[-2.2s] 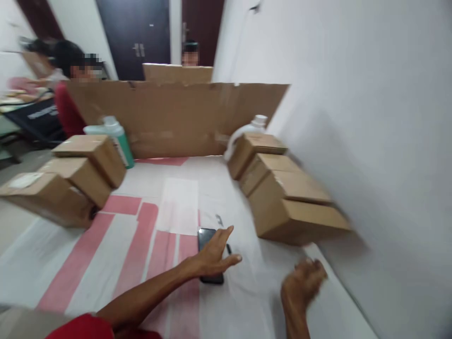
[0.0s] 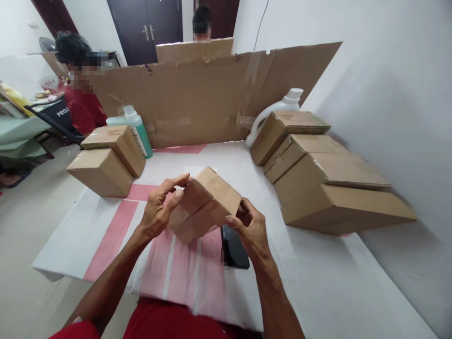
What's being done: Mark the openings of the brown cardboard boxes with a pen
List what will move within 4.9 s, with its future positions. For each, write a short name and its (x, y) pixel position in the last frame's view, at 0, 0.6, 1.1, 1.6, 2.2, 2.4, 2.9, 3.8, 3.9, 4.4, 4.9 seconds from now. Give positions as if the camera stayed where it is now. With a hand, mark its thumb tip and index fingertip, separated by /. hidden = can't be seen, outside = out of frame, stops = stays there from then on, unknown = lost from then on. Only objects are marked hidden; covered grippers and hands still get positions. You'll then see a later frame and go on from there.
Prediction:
narrow brown cardboard box with white label: (203, 205) (192, 262) (202, 273) (204, 270) (200, 267) stops
black and clear pen: (248, 222) (248, 222) (248, 222) (248, 222) (267, 206) (235, 209) (238, 203) (254, 224) stops
black smartphone: (235, 248) (235, 248) (235, 248) (235, 248) (235, 248) (235, 248) (235, 248) (231, 235) (231, 235) (229, 233) (226, 232)
left hand: (179, 191)/(189, 174) (198, 221)/(192, 201) (194, 224)/(193, 209) (200, 214)/(205, 209) (208, 234)/(203, 208) (208, 234)/(203, 208) (208, 232)/(203, 208) stops

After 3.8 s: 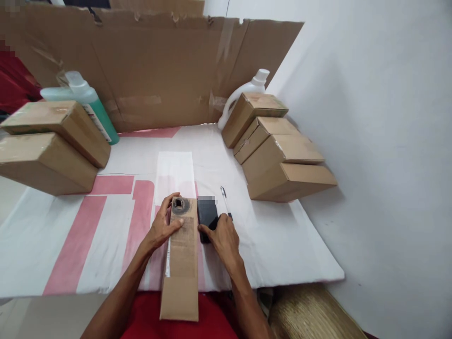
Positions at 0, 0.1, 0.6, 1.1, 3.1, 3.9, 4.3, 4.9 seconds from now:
narrow brown cardboard box with white label: (181, 259) (181, 259) (180, 261) (179, 262) (174, 281) (179, 265) (184, 267) (312, 255)
black smartphone: (207, 218) (207, 217) (205, 216) (202, 216) (193, 236) (208, 220) stops
left hand: (184, 219)/(179, 195) (184, 219)/(179, 195) (184, 220)/(179, 195) (183, 220)/(178, 195) (183, 218)/(178, 196) (167, 212)/(164, 193) (163, 260)/(166, 233) (264, 264)/(261, 218)
right hand: (202, 225)/(215, 221) (202, 225)/(215, 221) (201, 224)/(209, 219) (194, 222)/(193, 220) (208, 224)/(183, 226) (215, 212)/(213, 211) (194, 269)/(190, 238) (350, 269)/(300, 235)

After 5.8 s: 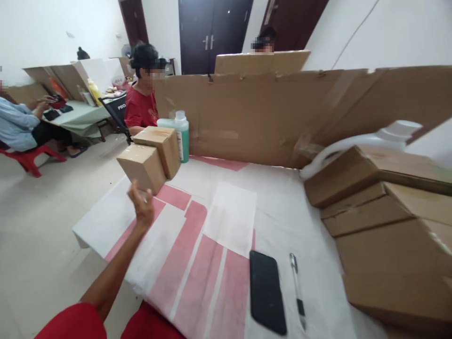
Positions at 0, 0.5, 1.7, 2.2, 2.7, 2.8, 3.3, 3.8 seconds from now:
plain brown cardboard box: (142, 168) (158, 176) (217, 207) (192, 206) (201, 296) (203, 297) (199, 302) (198, 309)

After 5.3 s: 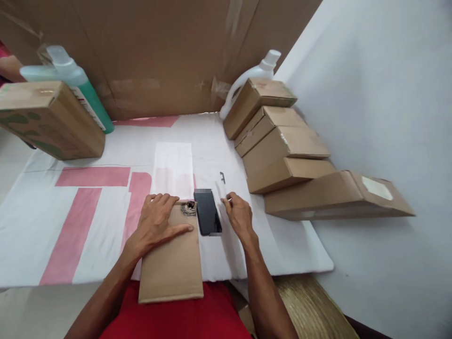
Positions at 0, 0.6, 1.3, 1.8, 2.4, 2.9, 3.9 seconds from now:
plain brown cardboard box: (172, 252) (172, 254) (170, 255) (170, 254) (164, 261) (164, 259) (170, 254)
black smartphone: (208, 213) (206, 212) (201, 209) (213, 208) (199, 247) (201, 242) (212, 212)
left hand: (192, 226)/(181, 203) (191, 225)/(181, 203) (191, 225)/(181, 203) (191, 226)/(180, 203) (176, 217)/(179, 203) (178, 218)/(179, 203) (191, 226)/(179, 201)
right hand: (224, 198)/(224, 201) (204, 216)/(212, 212) (199, 214)/(210, 210) (209, 214)/(206, 208) (214, 228)/(182, 239) (215, 226)/(185, 233) (222, 203)/(211, 210)

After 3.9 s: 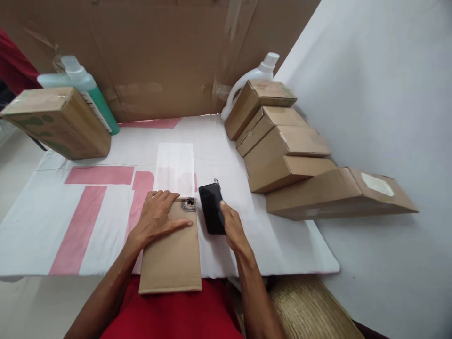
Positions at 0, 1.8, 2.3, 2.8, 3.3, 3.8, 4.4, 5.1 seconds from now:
plain brown cardboard box: (171, 248) (407, 298) (317, 229) stops
cardboard box with green coconut print: (59, 122) (59, 122) (59, 122) (59, 122) (43, 135) (104, 200) (136, 213) (148, 289)
black smartphone: (213, 209) (203, 206) stops
left hand: (191, 222)/(181, 198) (361, 337)/(322, 258) (285, 256)/(273, 217) (11, 143)/(31, 145) (80, 178)/(74, 170) (153, 242)/(152, 195) (122, 133)/(146, 147) (134, 210)/(135, 203)
right hand: (221, 200)/(211, 207) outside/(408, 303) unknown

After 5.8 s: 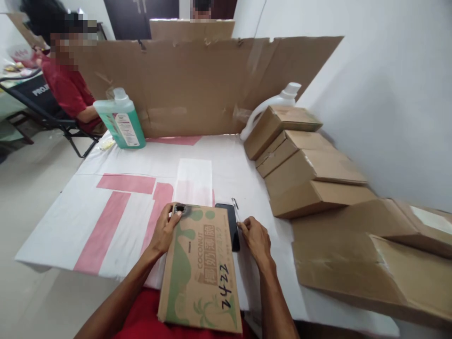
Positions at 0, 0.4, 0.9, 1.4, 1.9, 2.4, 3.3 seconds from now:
cardboard box with green coconut print: (200, 266) (196, 268) (194, 266) (191, 268) (188, 270) (192, 264) (202, 267)
black and clear pen: (238, 215) (238, 216) (254, 218) (238, 218) (213, 211) (250, 188) (246, 213)
left hand: (180, 210)/(183, 209) (172, 204)/(180, 204) (178, 209)/(184, 208) (183, 210)/(182, 211) (184, 228)/(181, 205) (181, 222)/(179, 206) (181, 218)/(179, 204)
right hand: (239, 223)/(243, 228) (238, 224)/(243, 230) (246, 221)/(253, 229) (213, 209)/(209, 204) (186, 207)/(186, 210) (226, 189)/(224, 200) (225, 231)/(232, 227)

